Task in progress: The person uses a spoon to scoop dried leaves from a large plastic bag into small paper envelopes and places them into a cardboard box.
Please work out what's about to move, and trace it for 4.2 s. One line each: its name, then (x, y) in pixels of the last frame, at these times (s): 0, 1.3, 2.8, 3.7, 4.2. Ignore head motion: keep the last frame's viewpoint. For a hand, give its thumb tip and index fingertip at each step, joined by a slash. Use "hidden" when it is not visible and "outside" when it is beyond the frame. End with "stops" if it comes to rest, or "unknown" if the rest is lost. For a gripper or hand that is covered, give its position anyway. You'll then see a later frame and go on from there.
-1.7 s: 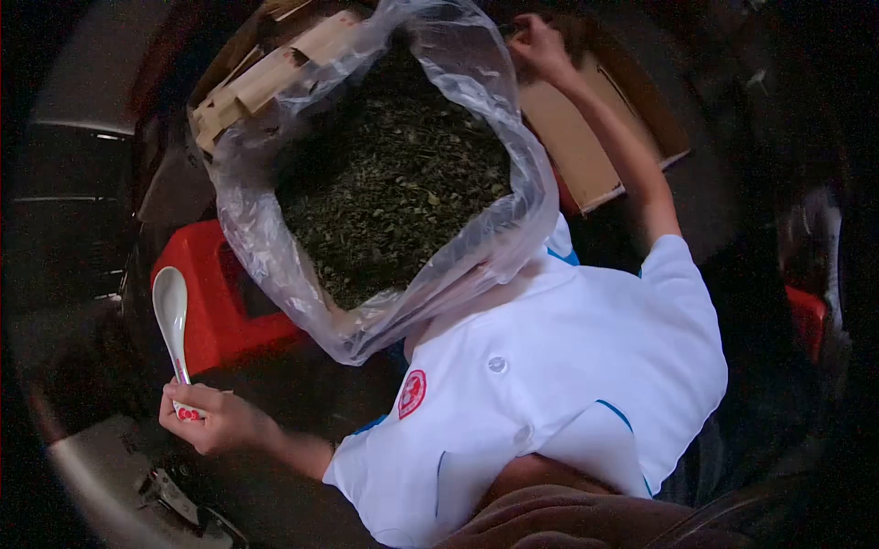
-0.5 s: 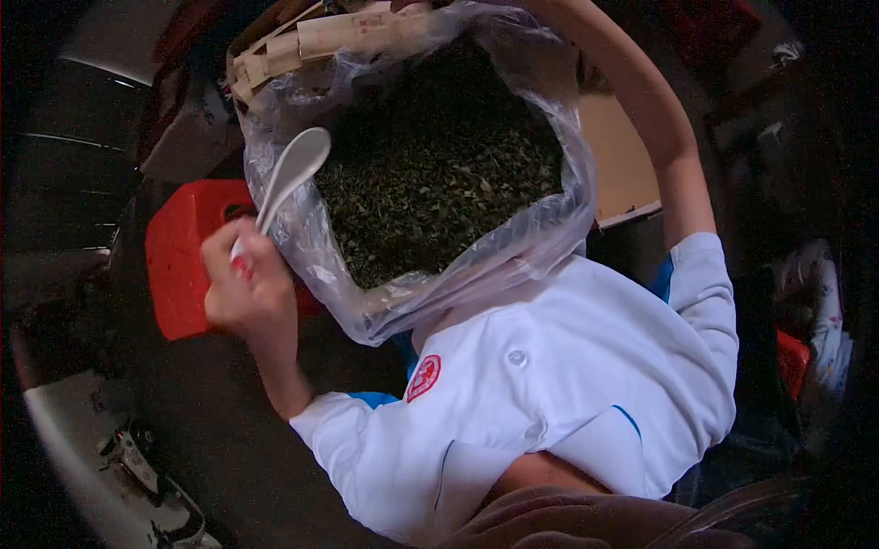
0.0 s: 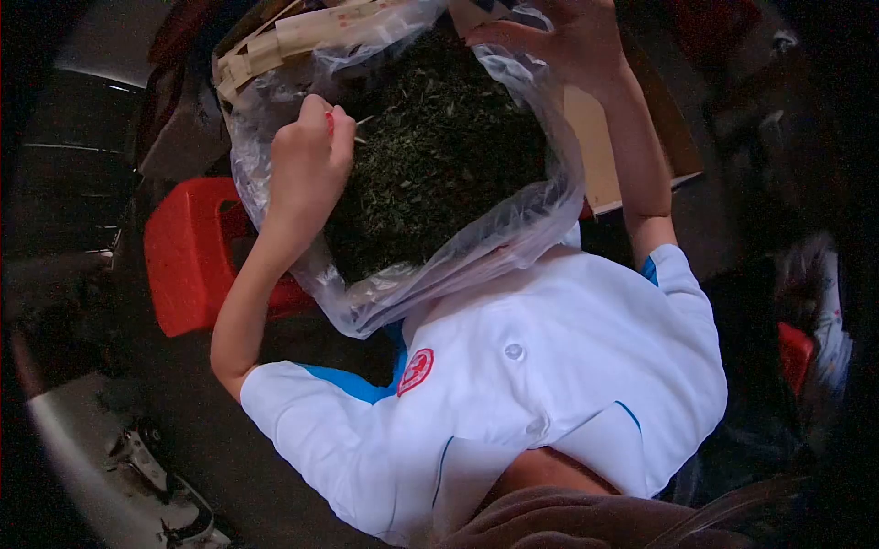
white ceramic spoon: (358, 130) (247, 139) (301, 146) (278, 150) (245, 129)
small brown paper envelope: (478, 16) (374, 83) (386, 59) (392, 82) (378, 105)
left hand: (342, 108)/(328, 122) (192, 139)/(212, 149) (309, 180)/(301, 189) (214, 149)/(229, 158) (170, 128)/(191, 140)
right hand: (477, 40)/outside (399, 99)/(365, 55) (405, 86)/(389, 44) (411, 101)/(384, 55) (392, 123)/(373, 83)

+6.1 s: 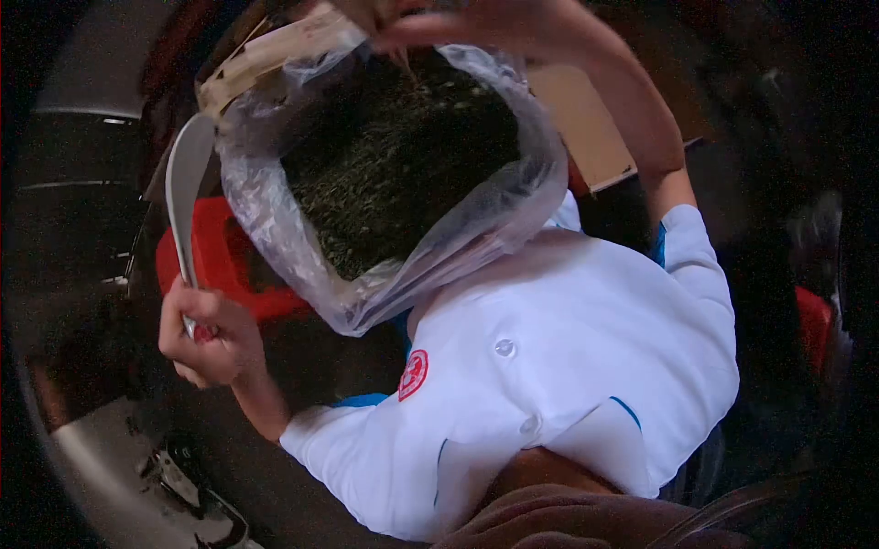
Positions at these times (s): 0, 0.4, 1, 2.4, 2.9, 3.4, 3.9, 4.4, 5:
white ceramic spoon: (181, 220) (190, 256) (201, 291) hidden hidden (297, 159) (329, 165) (320, 148) (224, 182)
small brown paper envelope: (389, 30) (492, 33) (534, 40) hidden hidden hidden hidden hidden hidden
small brown paper envelope: hidden hidden hidden hidden hidden hidden (386, 56) (388, 72) (323, 118)

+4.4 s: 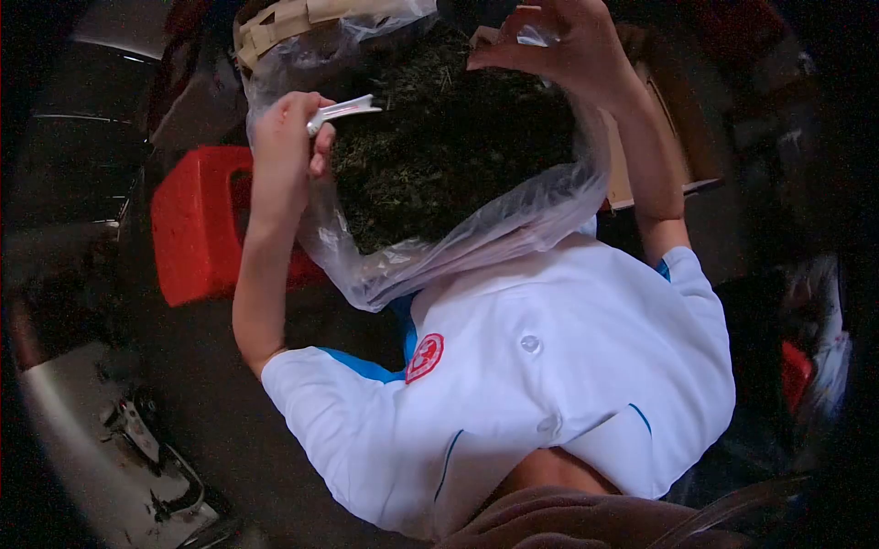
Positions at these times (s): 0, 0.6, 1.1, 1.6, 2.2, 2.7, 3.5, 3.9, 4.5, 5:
white ceramic spoon: (371, 104) (261, 117) (261, 87) (262, 58) (223, 107) (221, 168) (220, 180) (232, 177) (244, 176) (364, 120)
small brown paper envelope: (483, 38) (392, 71) (394, 81) (398, 64) (405, 32) (525, 42) (583, 57) hidden hidden hidden
left hand: (315, 92)/(334, 104) (192, 120)/(213, 129) (183, 44)/(201, 58) (206, 38)/(199, 61) (201, 195)/(201, 187) (204, 256)/(198, 248) (206, 259)/(199, 255) (220, 255)/(215, 252) (233, 240)/(229, 238) (368, 148)/(355, 147)
right hand: (481, 56)/outside (400, 86)/(386, 42) (403, 95)/(396, 47) (390, 87)/(405, 39) (405, 57)/(408, 8) (631, 1)/outside (572, 57)/(596, 37) outside (360, 23)/(362, 7) outside

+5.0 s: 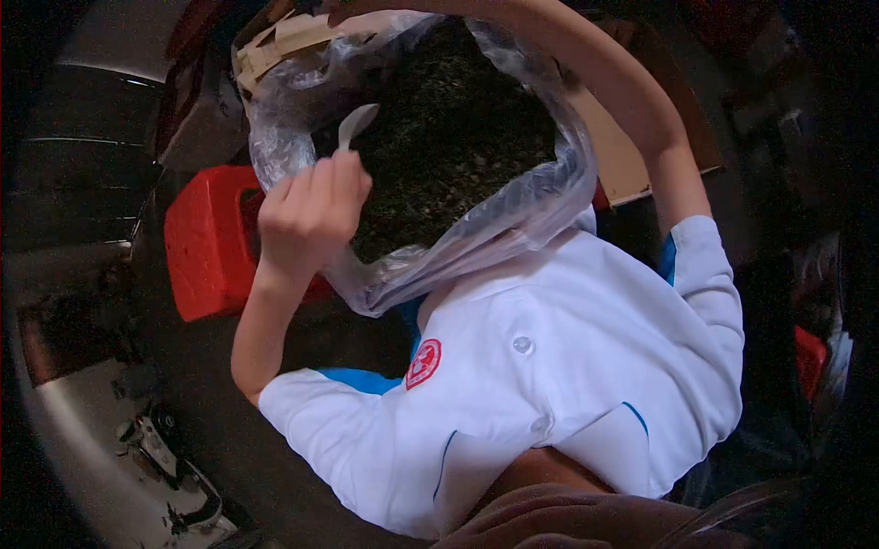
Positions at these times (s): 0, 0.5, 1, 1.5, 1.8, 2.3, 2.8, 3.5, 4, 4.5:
white ceramic spoon: (346, 137) (366, 136) (374, 134) (312, 125) (261, 129) (261, 112) (259, 80) (271, 83) (292, 152) (211, 221)
small brown paper envelope: hidden (469, 18) (413, 33) (398, 53) (388, 62) (392, 74) (390, 63) (381, 64) (399, 42) (528, 35)
left hand: (352, 164)/(340, 164) (347, 112)/(340, 127) (333, 116)/(344, 132) (264, 121)/(277, 131) (205, 132)/(220, 143) (191, 95)/(203, 108) (181, 49)/(192, 66) (260, 140)/(252, 145) (291, 261)/(297, 267) (220, 306)/(214, 309)
right hand: (340, 14)/outside (460, 44)/outside (411, 44)/outside (412, 85)/(382, 23) (396, 87)/(381, 40) (396, 102)/(403, 63) (395, 91)/(403, 59) (373, 80)/(368, 33) (408, 59)/(378, 7) (620, 0)/outside

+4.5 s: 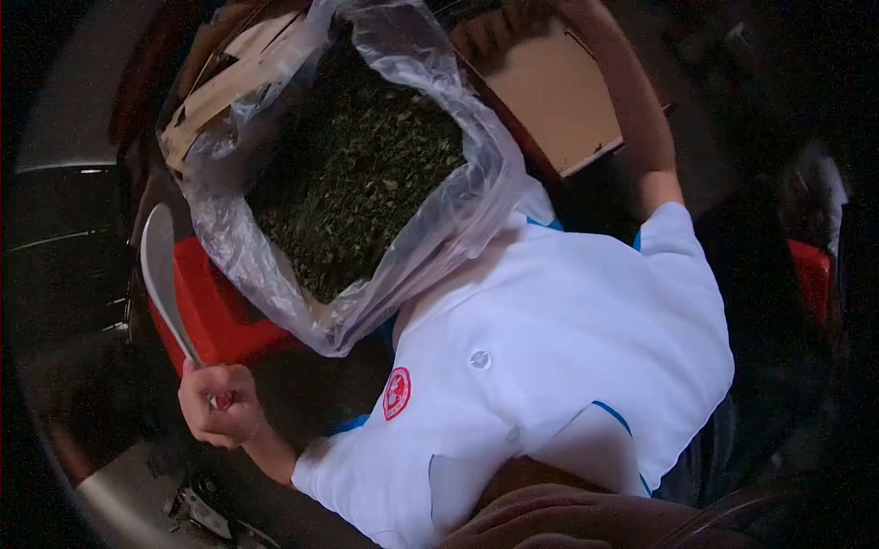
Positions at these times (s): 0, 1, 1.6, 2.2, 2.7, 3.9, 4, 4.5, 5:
white ceramic spoon: (165, 302) (157, 302) (167, 312) (230, 197) (295, 188) (192, 200) (192, 198) (189, 172) (188, 161)
small brown paper envelope: (402, 37) (511, 17) hidden hidden hidden hidden hidden hidden hidden
small brown paper envelope: hidden hidden hidden hidden (294, 55) (286, 113) (286, 115) (293, 129) (292, 123)
left hand: (190, 372)/(185, 375) (191, 378)/(187, 381) (200, 379)/(195, 384) (243, 214)/(235, 226) (261, 168)/(268, 189) (152, 207)/(167, 217) (150, 204)/(165, 214) (132, 163)/(142, 177) (160, 151)/(156, 170)
right hand: outside (500, 16)/outside (212, 101)/(206, 80) (210, 78)/(173, 41) (294, 63)/outside (308, 121)/(274, 90) (305, 127)/(281, 100) (314, 137)/(315, 112) (301, 145)/(282, 106)

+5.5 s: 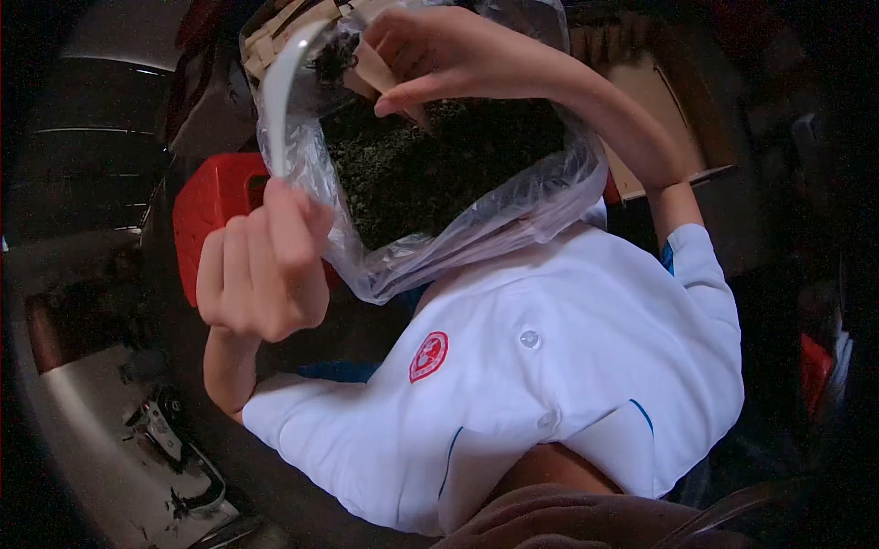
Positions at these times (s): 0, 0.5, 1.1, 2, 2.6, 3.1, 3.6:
white ceramic spoon: (276, 124) (253, 140) (252, 139) (246, 139) (225, 149) (223, 154) (221, 158)
small brown paper envelope: (382, 77) (391, 68) (382, 75) (384, 76) (435, 23) hidden hidden
left hand: (288, 187)/(270, 184) (264, 212)/(248, 205) (257, 209)/(247, 206) (251, 197)/(241, 201) (225, 214)/(221, 214) unknown
right hand: (390, 113)/(372, 56) (398, 95)/(373, 44) (402, 106)/(364, 52) (385, 105)/(361, 53) (425, 13)/outside unknown

